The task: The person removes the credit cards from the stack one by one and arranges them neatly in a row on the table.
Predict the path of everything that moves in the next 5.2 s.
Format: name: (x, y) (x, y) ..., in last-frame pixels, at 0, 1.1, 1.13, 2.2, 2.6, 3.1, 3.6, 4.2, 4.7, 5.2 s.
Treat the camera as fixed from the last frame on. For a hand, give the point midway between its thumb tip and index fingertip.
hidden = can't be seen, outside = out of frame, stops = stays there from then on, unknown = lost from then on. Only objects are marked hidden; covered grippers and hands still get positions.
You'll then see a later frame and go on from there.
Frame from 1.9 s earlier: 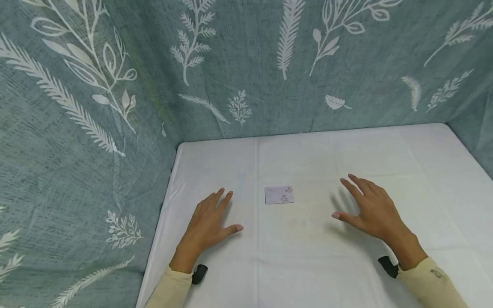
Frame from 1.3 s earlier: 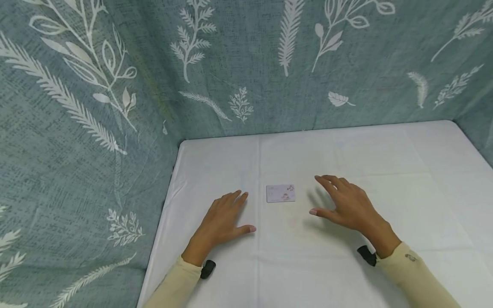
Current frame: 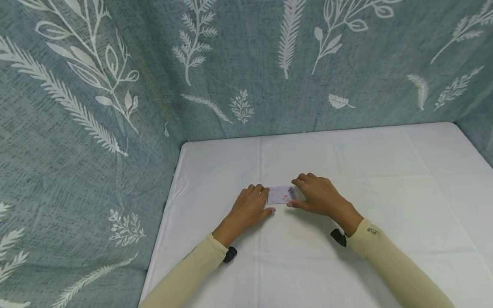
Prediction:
pale lilac floral card: (280, 195) (282, 195) (282, 195) (282, 195) (282, 196) (282, 196) (282, 195) (282, 198) (281, 202) (278, 208)
right hand: (279, 192) (277, 195) (277, 195) (277, 194) (277, 193) (277, 194) (278, 194) (278, 198) (278, 201) (275, 207)

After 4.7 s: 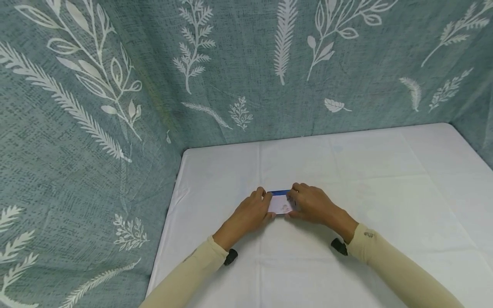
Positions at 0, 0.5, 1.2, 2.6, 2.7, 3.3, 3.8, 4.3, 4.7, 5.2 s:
pale lilac floral card: (280, 204) (278, 210) (273, 215) (263, 221) (263, 221) (260, 222) (258, 222) (255, 222) (253, 223) (251, 224)
left hand: (262, 203) (260, 209) (256, 214) (246, 220) (245, 220) (242, 221) (240, 222) (239, 221) (237, 222) (235, 223)
right hand: (277, 204) (275, 210) (270, 215) (261, 220) (260, 220) (257, 221) (256, 221) (254, 220) (253, 222) (250, 223)

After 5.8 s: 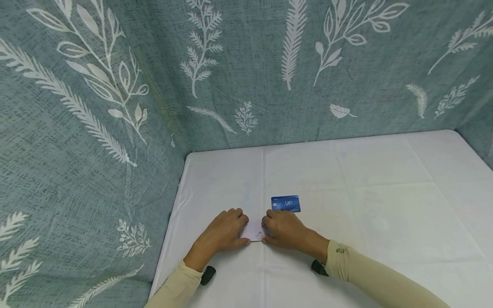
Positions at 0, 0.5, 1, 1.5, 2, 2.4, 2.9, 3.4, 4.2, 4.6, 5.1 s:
right hand: (253, 230) (252, 230) (252, 230) (251, 231) (251, 231) (252, 231) (252, 231) (251, 230) (251, 230) (256, 223) (266, 214)

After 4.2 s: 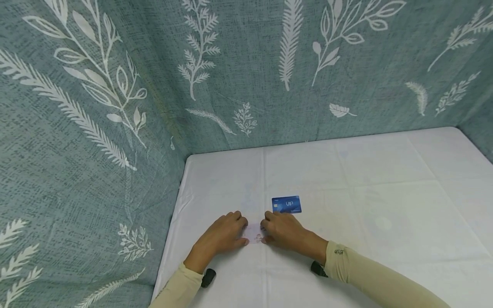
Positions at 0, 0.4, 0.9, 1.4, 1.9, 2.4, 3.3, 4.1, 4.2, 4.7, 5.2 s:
left hand: (238, 231) (239, 229) (244, 222) (249, 217) (255, 212) (260, 210) (266, 205) stops
right hand: (252, 231) (256, 223) (267, 214) (273, 210) (278, 205) stops

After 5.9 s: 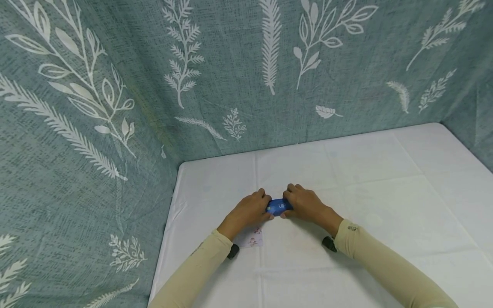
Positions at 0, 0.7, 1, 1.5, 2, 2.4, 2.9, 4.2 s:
blue VIP card: (279, 207) (278, 207) (278, 207) (278, 207) (278, 207) (278, 207) (278, 209) (279, 218)
left hand: (261, 207) (261, 206) (261, 206) (261, 205) (261, 205) (261, 206) (260, 208) (262, 218)
right hand: (273, 206) (272, 206) (272, 205) (272, 205) (271, 206) (271, 207) (271, 209) (273, 216)

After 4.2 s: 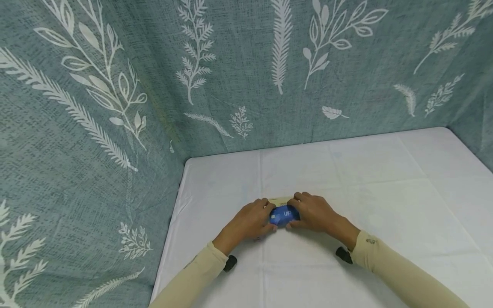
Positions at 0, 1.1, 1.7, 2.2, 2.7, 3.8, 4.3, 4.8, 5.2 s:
blue VIP card: (283, 216) (281, 220) (282, 223) stops

